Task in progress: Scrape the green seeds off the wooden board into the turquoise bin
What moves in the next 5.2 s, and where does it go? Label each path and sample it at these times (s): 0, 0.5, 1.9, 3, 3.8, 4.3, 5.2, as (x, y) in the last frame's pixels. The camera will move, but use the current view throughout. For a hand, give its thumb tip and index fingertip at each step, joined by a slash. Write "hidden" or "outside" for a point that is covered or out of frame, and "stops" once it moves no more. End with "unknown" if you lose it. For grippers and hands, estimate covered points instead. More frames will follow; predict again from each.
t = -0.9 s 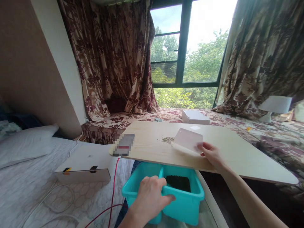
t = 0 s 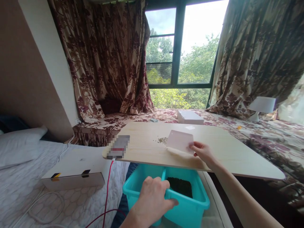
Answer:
turquoise two-compartment bin: (166, 193) (165, 193) (161, 192) (151, 190) (171, 195) (173, 196) (169, 195)
translucent white plastic scraper: (180, 141) (181, 142) (180, 143) (178, 154) (178, 148) (173, 148) (177, 151)
left hand: (176, 201)/(167, 194) (176, 202)/(167, 196) (170, 199)/(163, 194) (161, 193)/(154, 193) (185, 199)/(173, 194) (186, 201)/(175, 193) (181, 203)/(171, 194)
right hand: (190, 145)/(187, 145) (192, 147)/(188, 146) (191, 147)/(188, 146) (189, 154)/(187, 156) (189, 151)/(186, 152) (182, 153)/(181, 153) (186, 154)/(185, 155)

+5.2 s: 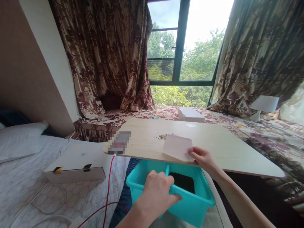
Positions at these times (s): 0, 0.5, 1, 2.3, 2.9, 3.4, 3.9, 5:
turquoise two-compartment bin: (170, 190) (172, 190) (173, 184) (165, 184) (165, 183) (171, 186) (170, 190) (171, 193)
translucent white plastic scraper: (178, 148) (190, 131) (187, 130) (185, 127) (186, 133) (188, 138) (194, 137) (194, 137)
left hand: (182, 197)/(172, 189) (183, 202)/(173, 197) (182, 201)/(173, 194) (162, 193)/(162, 199) (168, 198)/(167, 196) (178, 197)/(174, 195) (175, 204)/(172, 202) (177, 208)/(175, 206)
right hand: (187, 150)/(186, 152) (198, 135)/(196, 135) (194, 133)/(191, 133) (191, 130)/(190, 132) (193, 135)/(194, 139) (198, 140)/(197, 143) (204, 138)/(201, 139) (204, 139)/(201, 138)

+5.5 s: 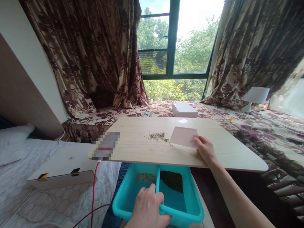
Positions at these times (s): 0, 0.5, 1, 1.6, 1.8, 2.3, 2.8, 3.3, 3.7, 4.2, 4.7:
turquoise two-compartment bin: (158, 194) (158, 195) (158, 195) (158, 195) (156, 195) (153, 192) (152, 191) (151, 192) (158, 195) stops
translucent white plastic scraper: (184, 137) (184, 137) (183, 136) (181, 137) (183, 137) (183, 138) (181, 147) (175, 141) (185, 136) (180, 136) (177, 136)
left hand: (163, 213)/(161, 209) (163, 215)/(162, 211) (164, 215)/(162, 211) (165, 222)/(161, 212) (162, 211)/(160, 207) (161, 198)/(158, 197) (159, 196)/(157, 196) (158, 197)/(156, 196) (164, 205)/(161, 201) (164, 209)/(161, 204) (163, 208)/(161, 203)
right hand: (194, 138)/(191, 137) (195, 138)/(191, 137) (194, 137)/(190, 137) (192, 138)/(189, 137) (194, 138)/(190, 137) (194, 139)/(191, 139) (191, 145)/(189, 146) (185, 141)/(184, 144) (194, 137)/(192, 138) (188, 137)/(187, 138) (186, 136)/(184, 138)

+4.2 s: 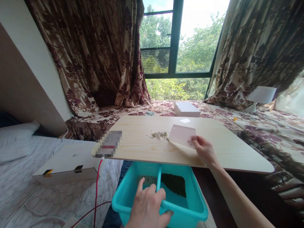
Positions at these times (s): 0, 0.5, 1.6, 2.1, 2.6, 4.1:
turquoise two-compartment bin: (159, 194) (159, 194) (155, 193) (152, 191) (151, 191) (156, 192)
translucent white plastic scraper: (182, 136) (180, 136) (180, 139) (178, 146) (177, 138) (182, 134)
left hand: (166, 208)/(163, 203) (165, 207)/(163, 202) (160, 200)/(159, 199) (158, 198)/(156, 198) (156, 197)/(155, 196) (162, 203)/(160, 199)
right hand: (191, 137)/(189, 138) (189, 136)/(187, 138) (189, 140)/(187, 141) (188, 144)/(186, 145) (185, 138)/(184, 139) (190, 136)/(188, 136)

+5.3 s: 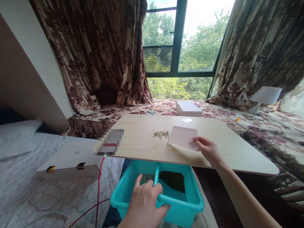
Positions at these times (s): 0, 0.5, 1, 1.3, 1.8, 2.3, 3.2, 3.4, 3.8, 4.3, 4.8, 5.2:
translucent white plastic scraper: (183, 138) (182, 138) (181, 143) (184, 139) (177, 138) (187, 136) (182, 136) (184, 137) (182, 138) (180, 137) (181, 138) (178, 139)
right hand: (194, 139)/(191, 140) (192, 139)/(190, 140) (192, 143)/(189, 144) (194, 140)/(192, 141) (187, 138)/(185, 139) (195, 138)/(193, 139) (192, 137)/(189, 138) (193, 138)/(190, 138) (192, 139)/(189, 139) (190, 137)/(187, 138) (190, 138)/(188, 139) (188, 140)/(186, 141)

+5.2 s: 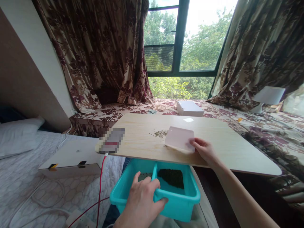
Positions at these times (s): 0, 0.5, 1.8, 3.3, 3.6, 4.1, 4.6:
turquoise two-compartment bin: (155, 189) (150, 188) (167, 193) (168, 194) (169, 194) (178, 196) (177, 196)
translucent white plastic scraper: (180, 139) (178, 145) (193, 134) (190, 143) (187, 147) (182, 153) (184, 143)
left hand: (161, 196)/(159, 194) (157, 190)/(154, 191) (174, 212)/(169, 203) (175, 213)/(169, 204) (176, 210)/(171, 202) (189, 220)/(180, 205) (187, 219)/(178, 206)
right hand: (189, 140)/(187, 141) (188, 144)/(186, 145) (202, 137)/(201, 136) (200, 145)/(197, 143) (198, 150)/(194, 148) (194, 156)/(192, 155) (194, 146)/(191, 146)

